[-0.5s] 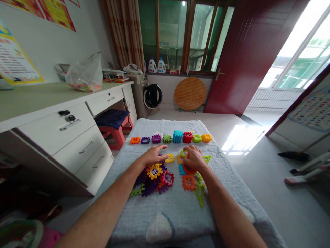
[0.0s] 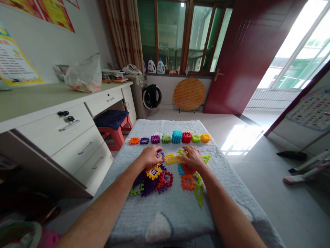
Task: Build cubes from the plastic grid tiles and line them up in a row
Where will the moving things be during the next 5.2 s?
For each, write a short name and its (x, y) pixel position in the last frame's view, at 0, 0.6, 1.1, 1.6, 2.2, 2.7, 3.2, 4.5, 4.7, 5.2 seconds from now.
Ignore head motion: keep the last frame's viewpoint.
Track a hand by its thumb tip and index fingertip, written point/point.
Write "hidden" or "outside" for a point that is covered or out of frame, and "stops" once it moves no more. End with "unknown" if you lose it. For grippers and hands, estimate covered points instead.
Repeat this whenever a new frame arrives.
yellow square frame tile: (170, 159) (170, 159) (170, 159) (170, 159) (170, 159) (172, 157) (173, 157) (166, 153) (166, 153) (172, 155)
yellow square frame tile: hidden (156, 159) (156, 159) (159, 153) (167, 154) (173, 154) (173, 156) (166, 151) (166, 151) (172, 154)
dark purple frame tile: (160, 156) (150, 147) hidden hidden (150, 151) stops
left hand: (162, 161)/(162, 151) (148, 148)/(152, 148) (152, 161)/(160, 153) (156, 158)/(161, 156) (169, 160)/(170, 152) (171, 154)/(174, 156) (172, 163)/(173, 155) (163, 157)/(162, 153) (164, 157)/(163, 152) (172, 160)/(173, 152)

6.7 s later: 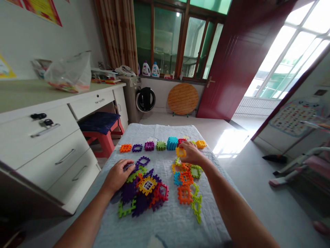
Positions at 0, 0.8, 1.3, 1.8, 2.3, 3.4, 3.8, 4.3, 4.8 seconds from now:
yellow square frame tile: (180, 152) (200, 143) stops
yellow square frame tile: (180, 152) (200, 143) stops
orange grid tile: (186, 167) (186, 167) (186, 167) (186, 167) (185, 160) (168, 171) (168, 171) (168, 171) (166, 168)
orange grid tile: (186, 178) (186, 178) (186, 178) (186, 178) (186, 178) (185, 175) (172, 164) (168, 167) (166, 165)
right hand: (181, 159)/(179, 149) (202, 148)/(199, 139) (198, 142)/(202, 139) (193, 154)/(193, 150) (182, 165)/(183, 158) (185, 172)/(185, 170) (172, 165)/(172, 166) (167, 178)/(170, 162) (164, 175)/(168, 164)

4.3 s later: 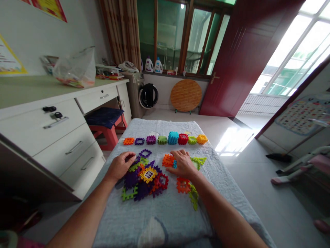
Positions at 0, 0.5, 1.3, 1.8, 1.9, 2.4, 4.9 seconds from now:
orange grid tile: (168, 162) (167, 160) (168, 160) (165, 161) (165, 160) (168, 160) (129, 139)
orange grid tile: (168, 159) (167, 158) (168, 159) (165, 159) (165, 159) (168, 159) (129, 138)
left hand: (136, 156)/(136, 155) (136, 156)/(136, 155) (138, 155)/(137, 153) (162, 165)/(165, 153) (164, 168)/(167, 155) (166, 168)/(167, 158) (125, 145)/(129, 140)
right hand: (167, 169)/(170, 154) (164, 166)/(169, 156) (169, 166)/(169, 155) (173, 159)/(174, 147) (178, 156)/(178, 146) (185, 152)/(185, 146) (183, 156)/(182, 154)

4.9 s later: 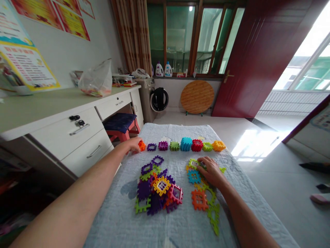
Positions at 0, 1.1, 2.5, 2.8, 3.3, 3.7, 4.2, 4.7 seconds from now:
yellow tile with white window: (161, 185) (161, 185) (163, 181) (169, 177) (172, 176) stops
green square grid tile: (212, 177) (212, 177) (212, 177) (212, 177) (212, 177) (212, 177) (212, 170) (210, 171)
lime green frame tile: (193, 163) (193, 163) (193, 163) (193, 163) (203, 159) (208, 163) stops
left hand: (138, 151)/(142, 145) (140, 151)/(146, 145) (164, 207)/(163, 177) (174, 195)/(172, 173) (162, 162)/(162, 156) (156, 162)/(156, 160) (157, 164)/(157, 163) (157, 165)/(157, 163)
right hand: (198, 166)/(197, 162) (198, 165)/(197, 162) (195, 172)/(193, 163) (205, 161)/(203, 158) (204, 163)/(203, 156) (211, 164)/(211, 159) (209, 172)/(206, 163) (207, 175)/(206, 169)

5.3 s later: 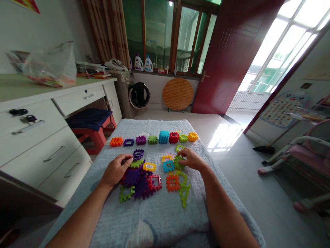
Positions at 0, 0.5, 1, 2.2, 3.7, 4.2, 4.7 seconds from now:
green square grid tile: (180, 161) (178, 160) (179, 163) (178, 163) (165, 161) (169, 162) (157, 152)
left hand: (132, 158)/(133, 157) (133, 159)/(133, 158) (133, 159)/(133, 158) (134, 158)/(134, 158) (160, 169)/(164, 156) (166, 168)/(167, 160) (156, 158)/(160, 148)
right hand: (181, 162)/(178, 157) (180, 154)/(178, 153) (178, 166)/(177, 162) (179, 171)/(174, 160) (169, 166)/(166, 150) (182, 150)/(179, 147) (182, 149)/(180, 147)

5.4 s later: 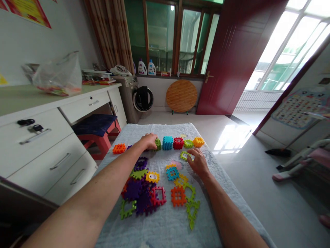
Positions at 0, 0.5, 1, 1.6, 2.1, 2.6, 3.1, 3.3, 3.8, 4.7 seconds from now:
lime green frame tile: (185, 156) (185, 156) (184, 155) (183, 162) (183, 162) (183, 162) (183, 162) (183, 162) (183, 163) (184, 159)
lime green frame tile: hidden (195, 165) (196, 165) (198, 164) (191, 159) (188, 163) (190, 161) (190, 161) (190, 162) (186, 158)
lime green arched tile: (189, 192) (189, 192) (189, 192) (189, 192) (189, 192) (189, 192) (191, 182) (190, 176) (190, 165) hidden
left hand: (155, 149)/(158, 142) (157, 150)/(159, 139) (145, 163)/(144, 152) (133, 164)/(133, 163) (134, 166)/(134, 165) stops
right hand: (189, 156)/(186, 153) (193, 153)/(191, 150) (185, 160)/(185, 151) (197, 171)/(195, 159) (189, 164)/(188, 157) (187, 167)/(185, 165) (194, 177)/(189, 175) (194, 173)/(191, 169) (187, 172)/(186, 161) (186, 164)/(184, 154)

